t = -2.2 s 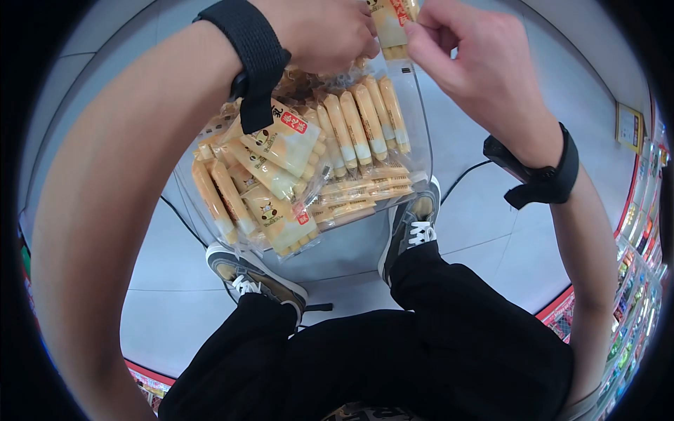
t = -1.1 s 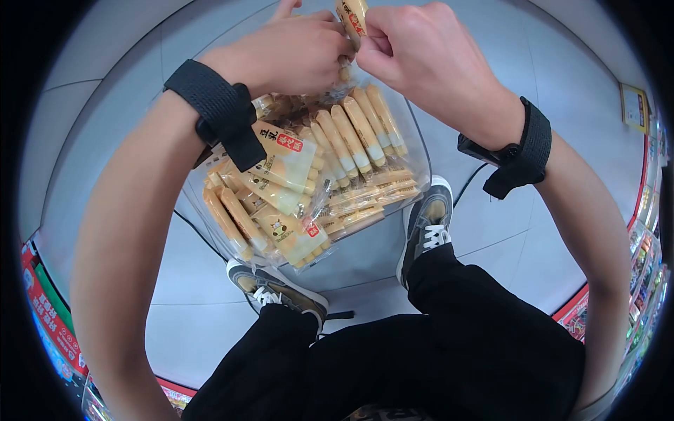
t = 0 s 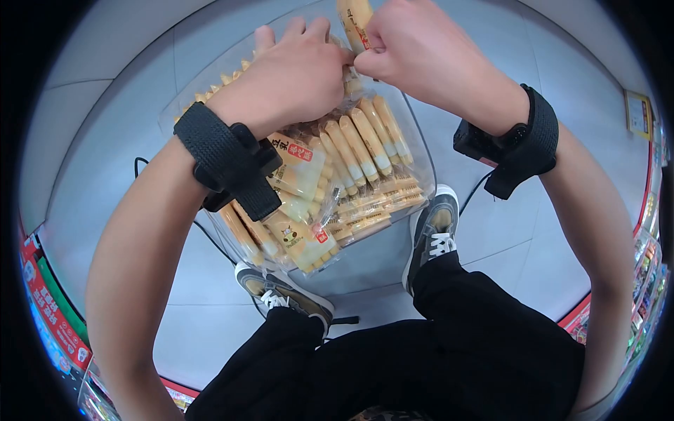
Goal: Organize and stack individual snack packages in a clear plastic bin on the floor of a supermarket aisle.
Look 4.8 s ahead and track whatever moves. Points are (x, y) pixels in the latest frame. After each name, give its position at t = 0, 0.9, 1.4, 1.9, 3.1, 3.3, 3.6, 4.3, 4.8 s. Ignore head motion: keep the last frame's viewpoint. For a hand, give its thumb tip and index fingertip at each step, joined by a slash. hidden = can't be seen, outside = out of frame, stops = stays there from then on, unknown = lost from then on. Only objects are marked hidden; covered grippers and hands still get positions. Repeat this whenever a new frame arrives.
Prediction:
yellow wafer roll packet: (356, 25) (346, 40) (350, 47) (349, 46) (278, 55) (278, 55) (278, 55) (278, 55) hidden
small stack of yellow wafer roll packets: (298, 172) (298, 172) (298, 172) (298, 172) (270, 177) (277, 181) (282, 185) (263, 102) (273, 43)
left hand: (325, 74)/(333, 65) (322, 76)/(341, 61) (304, 96)/(330, 66) (289, 97)/(327, 72) (253, 190)/(234, 166) (257, 193)/(246, 177) (266, 173)/(248, 150) (240, 125)/(253, 114) (212, 246)/(227, 200)
right hand: (374, 60)/(393, 58) (375, 68)/(384, 52) (376, 77)/(370, 37) (375, 73)/(355, 32) (295, 199)/(293, 155) (295, 198)/(297, 156) (292, 194)/(309, 154) (262, 92)/(275, 93) (317, 32)/outside

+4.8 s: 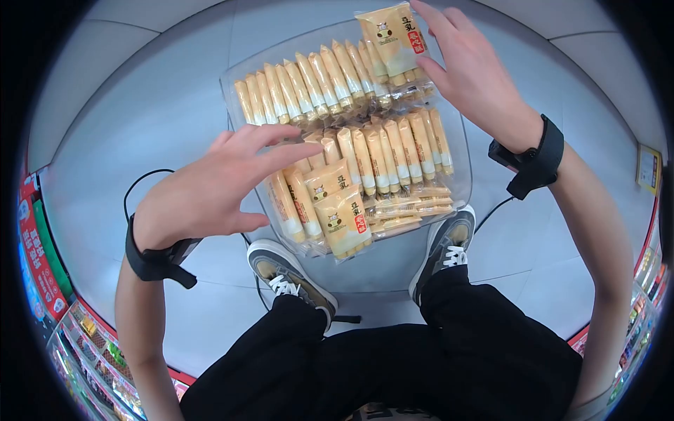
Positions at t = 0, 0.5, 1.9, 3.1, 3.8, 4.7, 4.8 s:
pair of yellow wafer roll packets: (294, 204) (286, 202) (332, 70) (311, 72) (320, 72) (316, 77) (316, 77)
pair of yellow wafer roll packets: (339, 213) (339, 213) (334, 217) (269, 94) (273, 103) (266, 101) (254, 88)
left hand: (265, 214)/(300, 171) (266, 220)/(280, 185) (323, 129)/(347, 67) (283, 151)/(292, 83) (274, 138)/(289, 72) (284, 143)/(286, 64) (308, 145)/(327, 72)
right hand: (427, 50)/(423, 8) (369, 213)/(357, 195) (347, 236)/(362, 228) (325, 91)/(319, 85) (365, 103)/(351, 87) (368, 71)/(381, 62) (399, 48)/(405, 9)

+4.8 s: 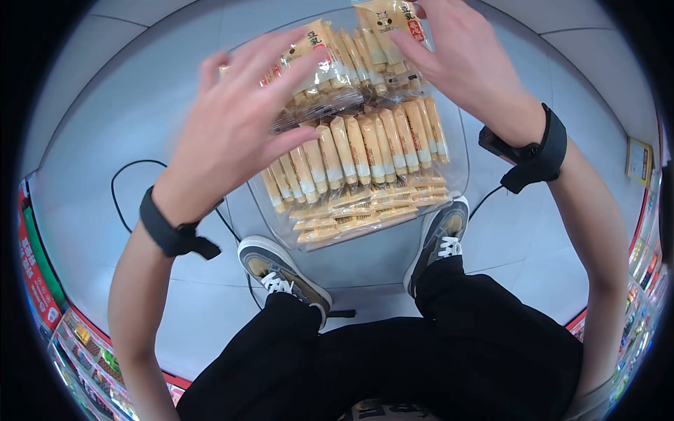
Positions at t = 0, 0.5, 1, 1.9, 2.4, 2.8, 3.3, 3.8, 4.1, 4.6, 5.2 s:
small stack of yellow wafer roll packets: (392, 37) (387, 30) (389, 40) (408, 36) (403, 58) (392, 48) (384, 50) stops
pair of yellow wafer roll packets: (314, 63) (314, 50) (318, 46) (312, 62) stops
bunch of yellow wafer roll packets: (404, 137) (404, 137) (404, 137) (404, 137) (404, 137) (404, 137) (404, 137) (389, 127) (396, 129) (393, 120) (377, 46)
left hand: (304, 133)/(327, 55) (328, 106)/(348, 69) (329, 105)/(346, 68) (405, 86)/(374, 31) (387, 86)/(390, 28) (367, 73)/(369, 26) (300, 169)/(298, 160) (293, 197)/(290, 193) (286, 203)/(286, 197) (299, 200)/(299, 194) (328, 127)/(331, 110)
right hand: (403, 34)/outside (387, 76)/(376, 14) (401, 76)/(379, 8) (416, 66)/outside (424, 90)/(399, 32) (431, 66)/(423, 31) (414, 156)/(422, 136) (384, 170)/(403, 102) (399, 159)/(410, 106) (394, 154)/(408, 119) (416, 54)/(393, 38)

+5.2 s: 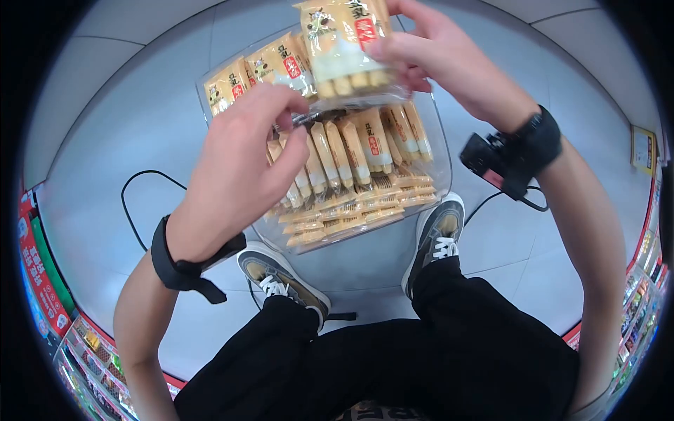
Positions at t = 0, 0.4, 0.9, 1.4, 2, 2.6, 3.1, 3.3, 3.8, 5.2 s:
bunch of yellow wafer roll packets: (348, 48) (332, 42) (330, 42) (325, 47) stops
bunch of yellow wafer roll packets: (363, 145) (363, 145) (363, 145) (363, 145) (355, 140) (343, 178) (235, 91) (235, 91) (241, 83) (246, 79)
left hand: (296, 132)/(298, 115) (315, 107)/(338, 46) (304, 98)/(332, 45) (291, 216)/(293, 172) (260, 219)/(259, 214) (269, 204)/(267, 184) (207, 119)/(191, 94) (212, 115)/(196, 95) (208, 112)/(197, 101) (199, 102)/(195, 112)
right hand: (375, 51)/(361, 39) (364, 37)/(377, 12) (410, 51)/(404, 24) (383, 177)/(386, 135) (319, 167)/(360, 117) (345, 194)/(361, 135) (251, 99)/(271, 52) (257, 76)/(261, 39) (310, 184)/(334, 155) (275, 190)/(333, 130)

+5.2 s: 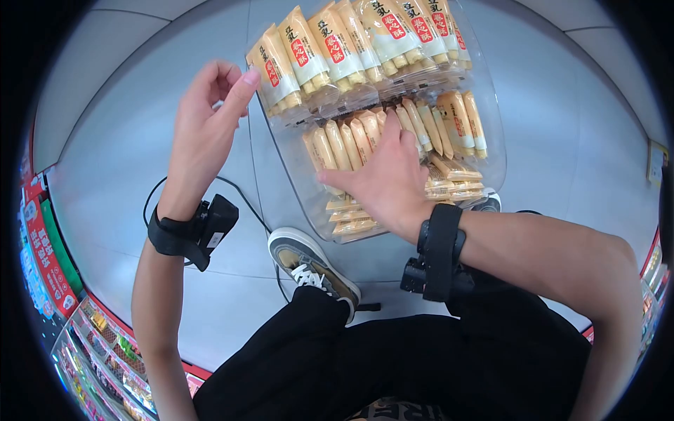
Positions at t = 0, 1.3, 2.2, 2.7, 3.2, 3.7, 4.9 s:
bunch of yellow wafer roll packets: (311, 55) (292, 57) (264, 74) stops
bunch of yellow wafer roll packets: (348, 147) (367, 22) (362, 39) (356, 37) (354, 38) (359, 34) (359, 34)
pair of yellow wafer roll packets: (463, 124) (463, 124) (463, 124) (463, 124) (463, 124) (466, 119) (518, 106)
left hand: (255, 74)/(245, 86) (277, 58)/(272, 73) (371, 119)/(312, 43) (338, 122)/(299, 60) (330, 126)/(288, 74) (396, 229)/(395, 199) (413, 204)/(414, 194)
right hand: (329, 177)/(391, 119) (378, 10)/outside (357, 17)/outside (389, 24)/outside (421, 3)/outside (479, 167)/(492, 158) (531, 112)/(516, 94)

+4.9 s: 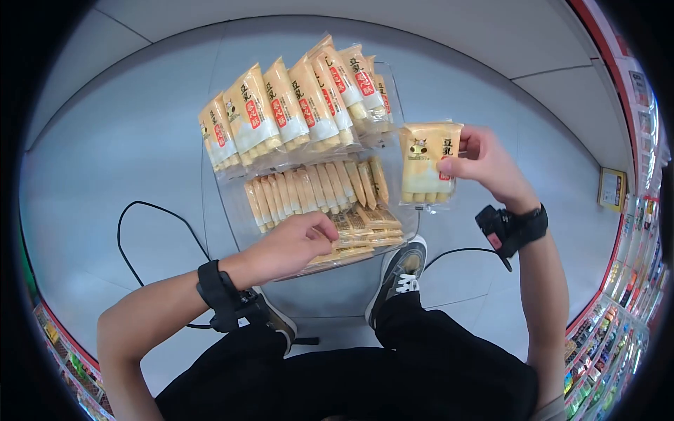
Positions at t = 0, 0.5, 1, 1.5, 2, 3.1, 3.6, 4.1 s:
pair of yellow wafer roll packets: (430, 163) (384, 215) (373, 216) (443, 133) (399, 90) stops
left hand: (331, 249)/(334, 240) (380, 235)/(385, 196) (358, 225)/(369, 202) (355, 238)/(370, 237) (338, 242)/(349, 247) (297, 242)/(305, 224) (296, 243)/(308, 233) (301, 243)/(310, 240)
right hand: (434, 170)/(427, 154) (405, 215)/(386, 202) (388, 214)/(378, 210) (444, 121)/(431, 111) (396, 88)/(401, 92) (365, 200)/(376, 188) (347, 190)/(368, 186) (346, 186)/(371, 188)

